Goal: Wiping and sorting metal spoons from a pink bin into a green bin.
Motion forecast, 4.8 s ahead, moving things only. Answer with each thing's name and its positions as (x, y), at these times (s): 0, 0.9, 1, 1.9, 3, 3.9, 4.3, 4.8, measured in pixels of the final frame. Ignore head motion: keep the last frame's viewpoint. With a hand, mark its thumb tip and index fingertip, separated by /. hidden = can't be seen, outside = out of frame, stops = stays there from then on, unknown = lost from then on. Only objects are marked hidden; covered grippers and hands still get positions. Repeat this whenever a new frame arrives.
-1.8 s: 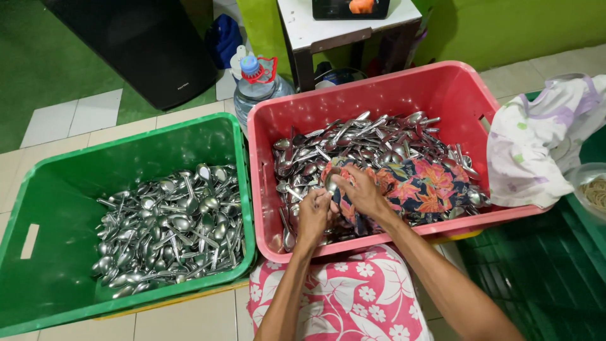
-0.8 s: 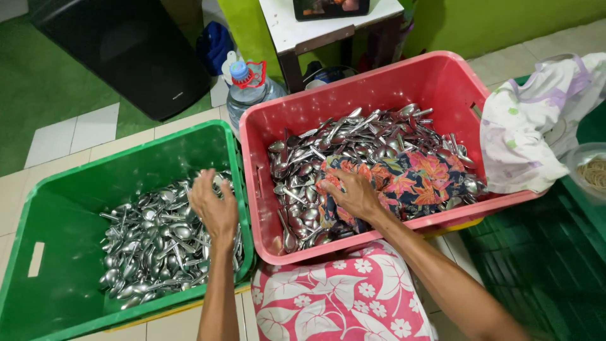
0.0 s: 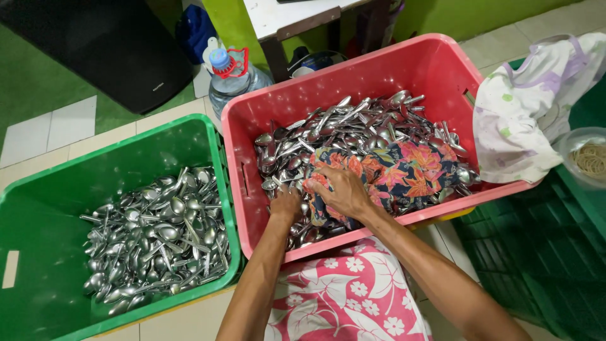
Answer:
metal spoon: hidden hidden (291, 189) (281, 193) (320, 128) (338, 108) (314, 124) (273, 149)
left hand: (297, 199)/(294, 191) (295, 200)/(293, 207) (297, 215)/(293, 209) (285, 192)/(287, 191) (334, 218)/(328, 211) (313, 196)/(313, 190) (300, 174)/(297, 161) (281, 178)/(292, 173)
right hand: (309, 181)/(316, 178) (310, 178)/(317, 176) (310, 177)/(316, 173) (316, 174)/(309, 161) (326, 162)/(334, 167) (332, 159)/(338, 167) (321, 172)/(328, 178) (322, 168)/(326, 165)

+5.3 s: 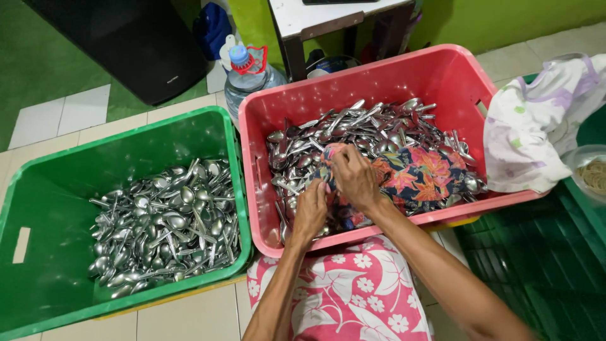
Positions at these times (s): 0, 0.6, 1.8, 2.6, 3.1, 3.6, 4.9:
metal spoon: hidden hidden (326, 168) (319, 182) (324, 176) (330, 170) (286, 184)
left hand: (323, 185)/(331, 194) (324, 189)/(330, 198) (316, 190)/(325, 199) (318, 189)/(327, 199) (343, 207)/(331, 178) (315, 176)/(299, 168) (287, 177)/(289, 178)
right hand: (333, 162)/(337, 163) (337, 162)/(341, 162) (363, 150)/(359, 150) (329, 172)/(327, 166) (332, 171)/(334, 173) (329, 170)/(327, 173) (342, 149)/(343, 148)

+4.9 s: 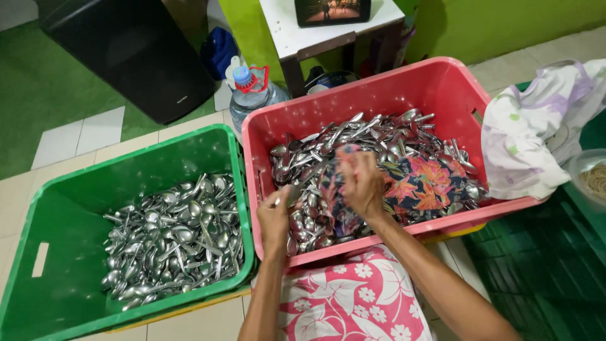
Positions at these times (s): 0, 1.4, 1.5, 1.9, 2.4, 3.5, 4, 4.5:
dark floral cloth: (398, 186) (397, 189) (397, 188) (394, 185) (398, 187) (363, 202) (362, 187) (399, 188)
metal spoon: (287, 197) (284, 169) (284, 167) (305, 166) (322, 188) (286, 149) (291, 143) hidden
left hand: (288, 190)/(290, 191) (308, 183)/(321, 181) (305, 179)/(321, 182) (299, 186)/(311, 190) (316, 207)/(326, 217) (311, 187)/(303, 187) (307, 169)/(314, 169) (325, 190)/(334, 202)
right hand: (340, 162)/(341, 161) (323, 202)/(328, 204) (318, 205)/(316, 195) (320, 182)/(321, 178) (340, 170)/(346, 168) (375, 174)/(377, 169) (364, 163)/(361, 182) (335, 179)/(339, 169)

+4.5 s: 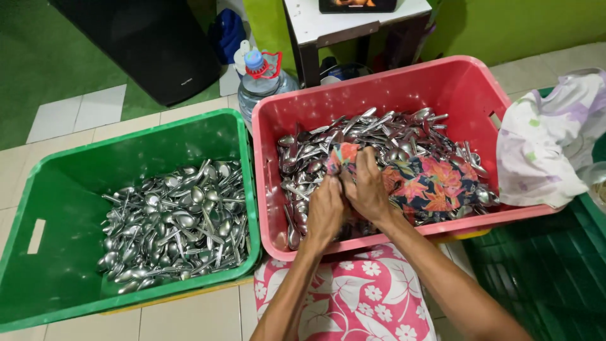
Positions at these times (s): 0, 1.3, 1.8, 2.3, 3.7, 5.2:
dark floral cloth: (409, 185) (391, 178) (373, 195) (397, 183) (402, 191) (396, 158)
metal spoon: hidden (322, 151) (295, 131) (331, 149) (319, 179) hidden
left hand: (335, 182)/(342, 195) (346, 185)/(338, 191) (314, 165)/(312, 168) (329, 173)/(341, 193) (315, 157)/(330, 167) (318, 160)/(326, 169)
right hand: (344, 172)/(349, 162) (369, 146)/(375, 154) (365, 186)/(355, 180) (381, 153)/(371, 153) (325, 193)/(325, 204) (447, 102)/(456, 122)

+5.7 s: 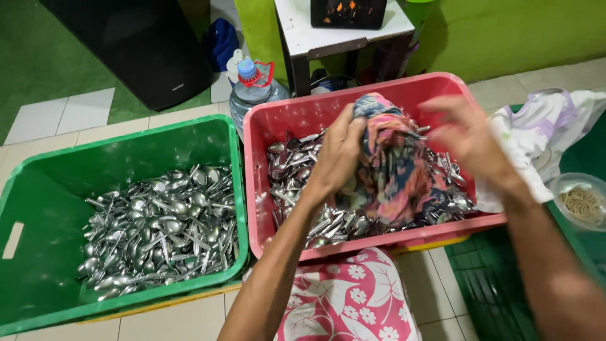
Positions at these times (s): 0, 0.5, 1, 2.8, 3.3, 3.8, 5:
dark floral cloth: (390, 163) (446, 124) (452, 96) (444, 184) (443, 184) (442, 184) (396, 192)
left hand: (359, 117)/(376, 120) (352, 143)/(345, 113) (380, 102)/(372, 133) (521, 136)/(546, 146) (380, 89)/(393, 94) (368, 209)/(362, 206) (310, 193)/(317, 197)
right hand: (429, 136)/(421, 109) (522, 80)/(498, 87) (565, 61)/(545, 62) unknown

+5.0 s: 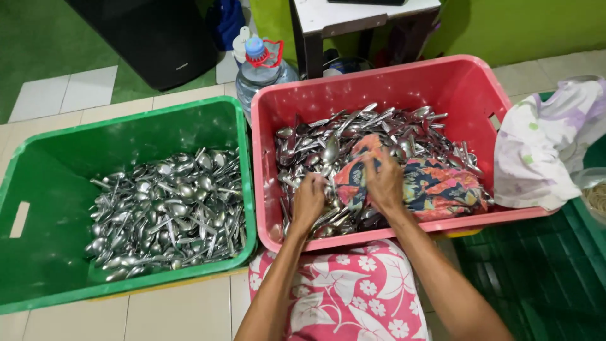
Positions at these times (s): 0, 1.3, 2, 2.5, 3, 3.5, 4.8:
dark floral cloth: (415, 182) (420, 187) (418, 190) (413, 187) (414, 190) (410, 196) (416, 195)
metal spoon: (328, 161) (341, 169) (339, 176) (334, 156) (356, 160) (322, 172) hidden
left hand: (325, 181)/(331, 185) (328, 186)/(335, 193) (333, 188)/(338, 190) (327, 187)/(335, 170) (336, 178)/(334, 174) (325, 157)/(331, 158) (288, 161)/(295, 165)
right hand: (362, 158)/(365, 159) (362, 160)/(368, 155) (351, 164)/(347, 154) (356, 155)/(349, 158) (349, 172)/(356, 181) (334, 196)/(342, 200) (318, 203)/(324, 200)

